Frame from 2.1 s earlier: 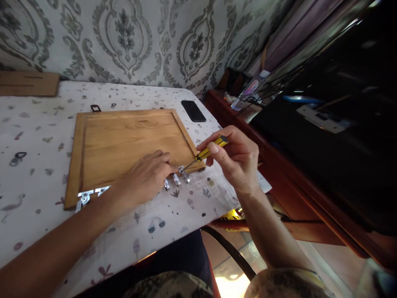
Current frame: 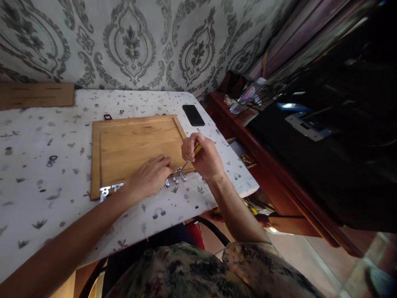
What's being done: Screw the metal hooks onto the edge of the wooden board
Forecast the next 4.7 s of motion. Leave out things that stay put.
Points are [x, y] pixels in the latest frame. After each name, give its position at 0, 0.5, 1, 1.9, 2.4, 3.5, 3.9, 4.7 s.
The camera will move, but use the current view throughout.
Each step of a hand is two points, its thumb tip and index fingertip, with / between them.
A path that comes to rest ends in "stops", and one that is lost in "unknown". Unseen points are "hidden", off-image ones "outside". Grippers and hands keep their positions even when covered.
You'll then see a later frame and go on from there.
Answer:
yellow and black screwdriver: [192, 156] [189, 159] [192, 162] [204, 158] [197, 158] [193, 161] stops
right hand: [197, 130]/[192, 152] [193, 132]/[194, 158] [197, 135]/[194, 162] [222, 124]/[210, 152] [211, 126]/[202, 152] [202, 131]/[196, 157] [208, 130]/[197, 158] [191, 142]/[191, 162]

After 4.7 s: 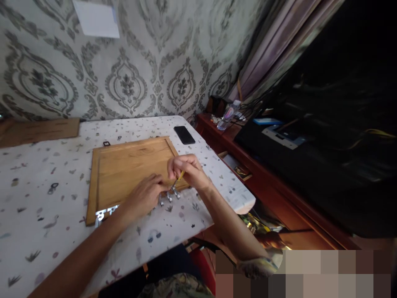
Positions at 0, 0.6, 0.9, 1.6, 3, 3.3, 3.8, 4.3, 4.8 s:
left hand: [160, 189]/[172, 191] [161, 189]/[171, 192] [160, 188]/[171, 190] [157, 188]/[171, 189] [183, 162]/[178, 166] [184, 162]/[179, 166] [183, 163]/[179, 167] [183, 163]/[179, 166] [180, 177]/[176, 182]
right hand: [174, 160]/[178, 178] [183, 143]/[181, 169] [180, 150]/[174, 167] [167, 171]/[172, 178] [179, 191]/[172, 185] [176, 203]/[171, 182] [173, 202]/[171, 181] stops

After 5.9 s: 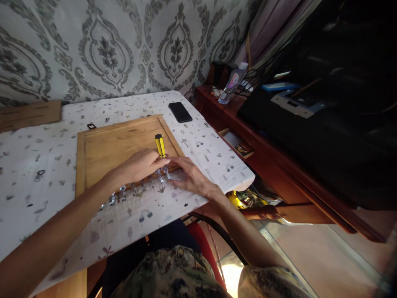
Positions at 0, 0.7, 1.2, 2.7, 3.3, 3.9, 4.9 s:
yellow and black screwdriver: [163, 153] [164, 151] [165, 151] [171, 149] [167, 149] stops
left hand: [168, 160]/[168, 164] [168, 160]/[164, 165] [168, 160]/[163, 167] [188, 134]/[191, 133] [183, 133]/[189, 133] [186, 123]/[187, 128] [186, 124]/[188, 130]
right hand: [168, 182]/[163, 161] [167, 183]/[167, 173] [167, 182]/[169, 174] [166, 181]/[172, 175] stops

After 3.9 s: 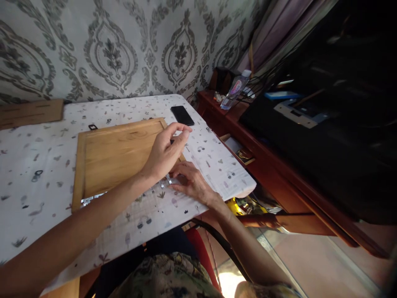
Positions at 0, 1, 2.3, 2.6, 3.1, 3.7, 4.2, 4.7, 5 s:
left hand: [189, 129]/[190, 134] [190, 130]/[192, 136] [187, 122]/[182, 137] [189, 125]/[181, 140] [191, 120]/[181, 136] [191, 119]/[178, 137] [188, 120]/[180, 139] [180, 140]/[175, 147] [185, 134]/[179, 145]

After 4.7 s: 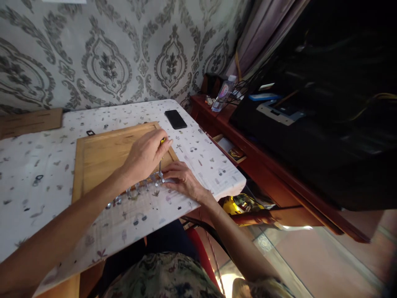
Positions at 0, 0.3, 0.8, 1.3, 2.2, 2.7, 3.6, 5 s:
left hand: [170, 140]/[165, 147] [173, 135]/[169, 145] [173, 131]/[163, 146] [174, 128]/[163, 146] [176, 128]/[162, 148] [177, 131]/[162, 148] [173, 131]/[163, 145] [174, 128]/[166, 144]

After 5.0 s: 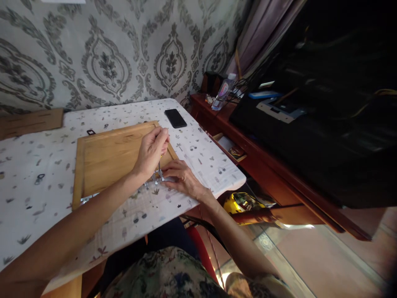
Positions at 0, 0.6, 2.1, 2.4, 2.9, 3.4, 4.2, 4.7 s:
left hand: [173, 126]/[165, 143] [174, 130]/[165, 146] [172, 128]/[159, 148] [170, 128]/[164, 146] [171, 131]/[162, 148] [172, 134]/[165, 147] stops

